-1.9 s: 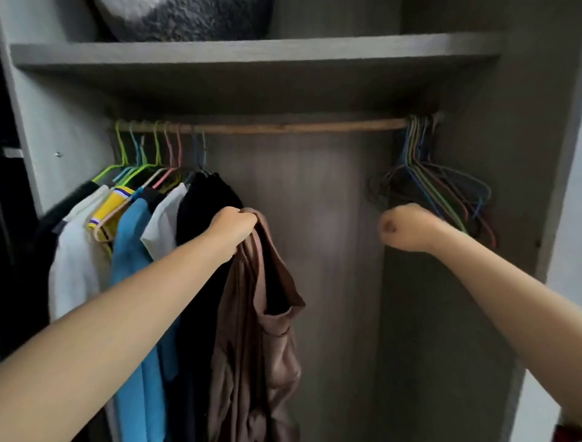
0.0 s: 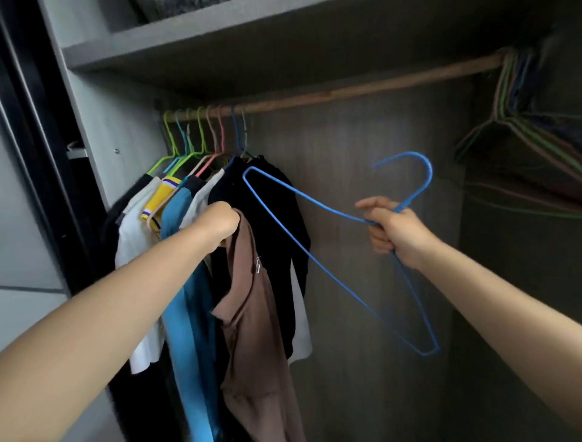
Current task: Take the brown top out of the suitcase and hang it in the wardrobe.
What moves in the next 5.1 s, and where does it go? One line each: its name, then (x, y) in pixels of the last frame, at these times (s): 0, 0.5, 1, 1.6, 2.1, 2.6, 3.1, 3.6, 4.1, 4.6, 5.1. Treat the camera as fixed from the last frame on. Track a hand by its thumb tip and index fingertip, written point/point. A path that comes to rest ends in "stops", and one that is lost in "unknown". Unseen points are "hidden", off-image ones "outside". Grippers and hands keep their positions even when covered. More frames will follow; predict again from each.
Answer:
brown top: hidden (263, 390) (302, 402) (304, 381) (294, 382) (308, 355) (305, 349) (281, 328) (306, 347) (328, 349) (324, 347)
blue wire hanger: (368, 251) (418, 300) (401, 302) (377, 323) (393, 294) (391, 286) (368, 286) (373, 259) (370, 268) (374, 252) (354, 245)
right hand: (366, 217)/(359, 213) (394, 256)/(404, 270) (393, 266)/(392, 282) (380, 279)/(375, 284) (390, 250)/(388, 261) (396, 260)/(393, 268) (376, 254)/(372, 259) (398, 219)/(394, 224) (380, 230)/(377, 236) (380, 197)/(363, 227) (368, 234)/(374, 236)

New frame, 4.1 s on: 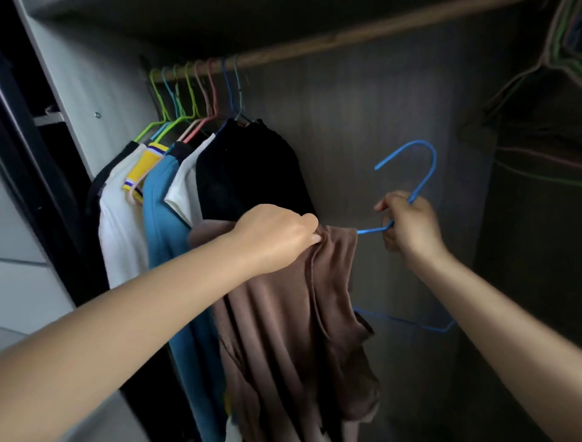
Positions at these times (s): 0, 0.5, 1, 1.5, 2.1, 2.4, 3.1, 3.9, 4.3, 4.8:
brown top: (291, 333) (317, 334) (313, 332) (285, 307) (298, 337) (310, 327) (335, 317) (329, 308) (338, 307) (403, 307)
blue wire hanger: (373, 246) (379, 227) (356, 220) (281, 164) (268, 220) (311, 196) (359, 182) (308, 183) (342, 173) (422, 177)
left hand: (324, 229)/(302, 224) (350, 227)/(331, 225) (336, 216)/(318, 220) (252, 171)/(248, 202) (249, 230)/(240, 255) (292, 219)/(282, 235) (237, 244)/(207, 253) (286, 205)/(261, 227) (319, 193)/(285, 218) (390, 189)/(356, 211)
right hand: (386, 203)/(381, 210) (387, 162)/(365, 198) (369, 206)/(377, 210) (335, 312)/(335, 303) (370, 241)/(384, 247) (324, 203)/(323, 201) (397, 200)/(430, 217) (419, 213)/(440, 235) (444, 229)/(444, 243) (435, 195)/(435, 207)

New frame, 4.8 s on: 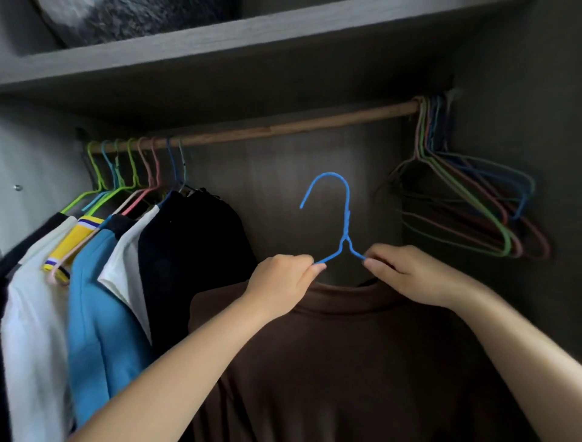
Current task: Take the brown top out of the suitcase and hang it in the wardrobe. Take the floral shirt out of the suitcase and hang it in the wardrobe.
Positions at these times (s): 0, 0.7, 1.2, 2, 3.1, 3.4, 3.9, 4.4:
brown top: (346, 365) (313, 281) (220, 289) (203, 304) outside stops
blue wire hanger: (346, 248) (276, 162) (201, 164) (187, 178) hidden hidden hidden hidden
left hand: (323, 257)/(296, 279) (169, 232)/(148, 216) (148, 226)/(139, 234) (132, 241)/(122, 218) unknown
right hand: (357, 262)/(359, 271) (306, 183)/(305, 179) (196, 186)/(203, 194) (168, 228)/(192, 206) unknown

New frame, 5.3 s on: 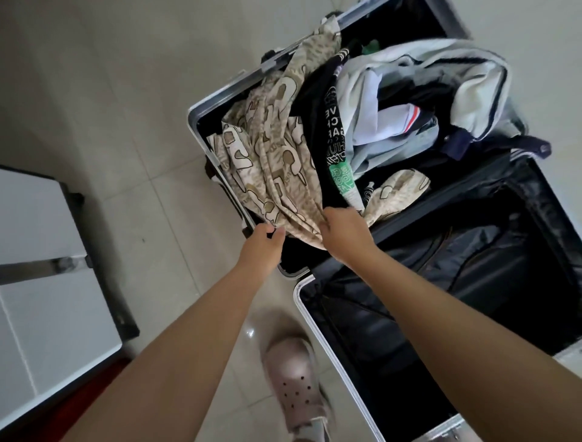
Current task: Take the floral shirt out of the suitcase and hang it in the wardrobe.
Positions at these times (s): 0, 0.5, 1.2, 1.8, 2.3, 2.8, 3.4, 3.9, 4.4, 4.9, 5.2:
beige patterned shirt: (273, 164) (281, 167) (318, 189) outside hidden hidden hidden hidden hidden hidden hidden
left hand: (280, 225)/(276, 230) (297, 219)/(287, 220) (309, 253)/(306, 266) (490, 78)/(458, 67) unknown
right hand: (323, 218)/(325, 227) (362, 228)/(355, 213) (385, 253)/(406, 279) outside unknown

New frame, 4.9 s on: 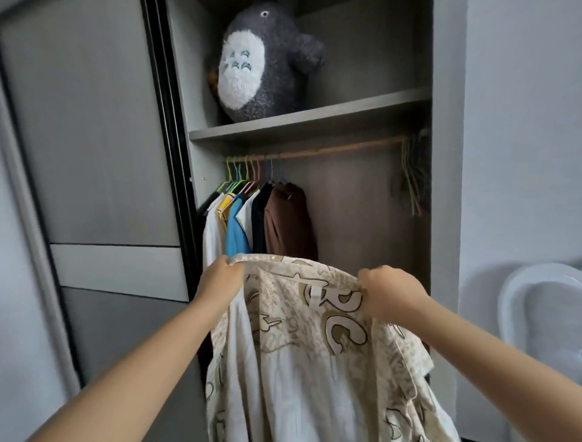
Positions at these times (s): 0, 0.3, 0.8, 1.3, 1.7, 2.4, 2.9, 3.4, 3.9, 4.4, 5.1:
beige patterned shirt: (314, 351) (303, 306) (305, 268) (318, 258) (312, 259) (303, 273) (292, 276) (271, 287) (242, 294) (231, 293) (228, 256)
pink wire hanger: hidden (401, 180) (401, 180) (398, 177) (364, 185) (344, 185) (327, 191) (330, 245) (305, 226) (285, 231) (286, 230)
left hand: (238, 259)/(240, 269) (280, 233)/(279, 235) (304, 221)/(305, 223) (308, 213)/(307, 216) (305, 218)/(307, 221) (299, 220)/(301, 223) (278, 226)/(277, 225) (261, 226)/(257, 224) (223, 220)/(220, 222) (224, 220)/(221, 220) (262, 212)/(250, 206)
right hand: (371, 292)/(367, 290) (348, 270)/(361, 274) (389, 198)/(391, 195) (406, 186)/(405, 186) (382, 205)/(383, 206) (373, 189)/(374, 186) (342, 231)/(347, 235) (330, 224)/(326, 229) (312, 214)/(313, 224) (277, 212)/(284, 221) (287, 206)/(288, 217)

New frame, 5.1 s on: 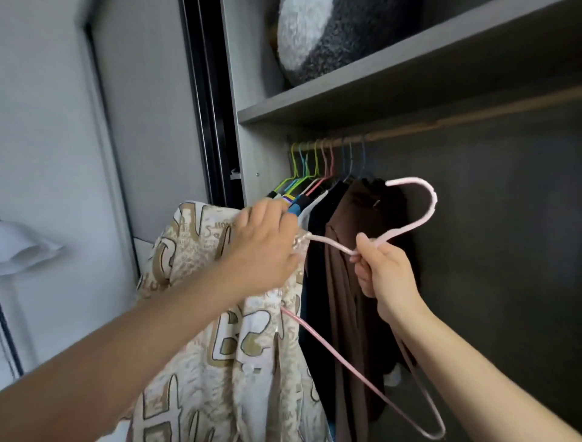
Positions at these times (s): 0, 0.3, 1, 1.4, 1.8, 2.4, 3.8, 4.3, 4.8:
beige patterned shirt: (223, 333) (217, 329) (259, 352) (283, 416) (313, 382) (292, 371) (382, 349) (388, 347) (399, 359)
pink wire hanger: (350, 287) (346, 245) (337, 205) (314, 302) (329, 300) (329, 299) (360, 279) (385, 251) (392, 267)
left hand: (304, 246)/(285, 231) (294, 201)/(269, 198) (263, 183)/(245, 205) (255, 268)/(234, 271) (277, 251)/(244, 260) (240, 277)/(244, 254) (297, 219)/(283, 233) (346, 264)/(329, 272) (340, 241)/(334, 261)
right hand: (357, 235)/(355, 262) (363, 215)/(366, 219) (341, 320)/(347, 333) (366, 347)/(400, 328) (443, 288)/(433, 275) (450, 314)/(447, 313) (400, 265)/(418, 264) (427, 249)/(448, 243) (454, 270)/(452, 262)

